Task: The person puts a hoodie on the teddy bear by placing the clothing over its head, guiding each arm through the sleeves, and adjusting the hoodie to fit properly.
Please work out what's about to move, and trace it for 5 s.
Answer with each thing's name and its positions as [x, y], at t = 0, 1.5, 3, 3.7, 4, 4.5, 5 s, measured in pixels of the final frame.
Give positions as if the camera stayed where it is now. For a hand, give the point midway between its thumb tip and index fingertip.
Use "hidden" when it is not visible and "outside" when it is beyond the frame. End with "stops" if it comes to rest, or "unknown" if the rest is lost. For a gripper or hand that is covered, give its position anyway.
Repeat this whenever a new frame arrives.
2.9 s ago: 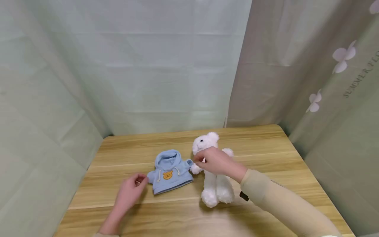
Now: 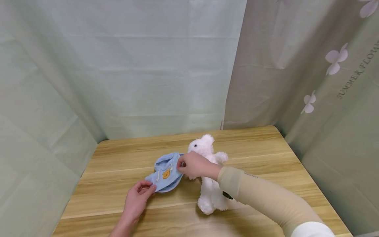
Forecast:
light blue toy hoodie: [167, 173] [201, 145] [195, 149] [195, 143] [194, 138] [191, 134] [190, 137]
white teddy bear: [210, 176] [210, 176] [198, 178] stops
left hand: [147, 186] [182, 153] [178, 158] [177, 146] [175, 137] [173, 133] [173, 138]
right hand: [172, 171] [211, 147] [201, 159] [203, 145] [199, 136] [195, 134] [196, 138]

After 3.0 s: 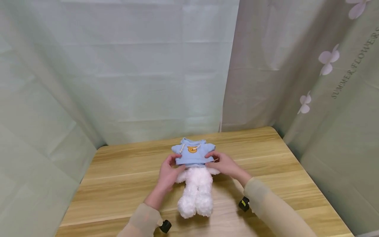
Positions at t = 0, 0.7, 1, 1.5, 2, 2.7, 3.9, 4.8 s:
light blue toy hoodie: [194, 152] [194, 146] [192, 141] [189, 136] [189, 140] [191, 141] [191, 142] [193, 145]
left hand: [177, 161] [176, 149] [173, 140] [171, 136] [171, 142] [174, 147] [173, 155] [179, 161]
right hand: [199, 162] [201, 147] [197, 139] [193, 136] [194, 140] [197, 144] [193, 149] [194, 156]

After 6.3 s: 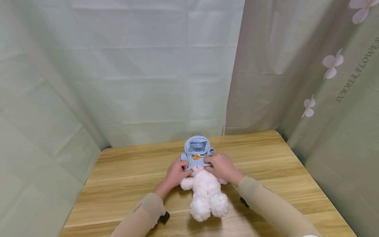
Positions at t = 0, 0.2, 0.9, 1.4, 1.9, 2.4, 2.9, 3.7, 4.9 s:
left hand: [181, 172] [183, 171] [181, 169] [182, 164] [184, 164] [181, 163] stops

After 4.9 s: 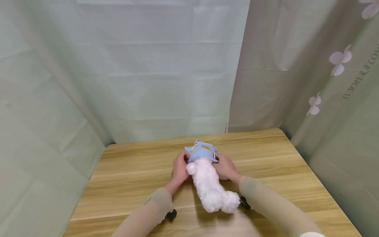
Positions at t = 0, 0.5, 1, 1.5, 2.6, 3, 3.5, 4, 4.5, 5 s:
light blue toy hoodie: [201, 151] [200, 150] [198, 152] [199, 152] [202, 156] [204, 157] [204, 159] [205, 155] [204, 158] [203, 159]
left hand: [182, 162] [186, 160] [185, 164] [185, 163] [190, 172] [196, 177] [188, 179] [195, 170] [195, 177] [192, 178]
right hand: [206, 163] [203, 158] [196, 163] [199, 163] [203, 170] [206, 178] [209, 175] [205, 168] [209, 166] [210, 173]

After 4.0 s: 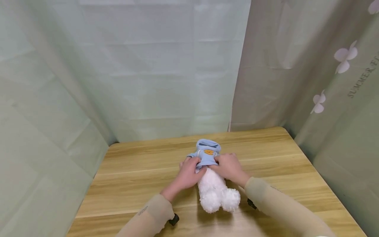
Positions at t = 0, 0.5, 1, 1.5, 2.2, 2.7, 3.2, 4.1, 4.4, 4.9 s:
light blue toy hoodie: [207, 154] [206, 157] [205, 158] [207, 160] [207, 162] [209, 162] [205, 160] [210, 160] [211, 160] [207, 162]
left hand: [197, 169] [197, 176] [194, 178] [198, 179] [193, 179] [191, 176] [187, 177] [200, 175] [199, 176] [198, 180]
right hand: [207, 167] [211, 166] [212, 173] [214, 175] stops

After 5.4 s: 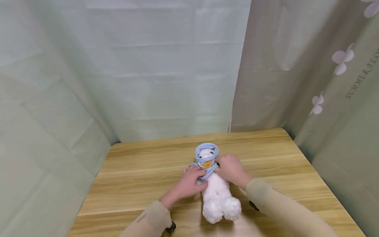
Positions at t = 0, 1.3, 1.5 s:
right hand: [211, 169] [217, 178] [217, 178]

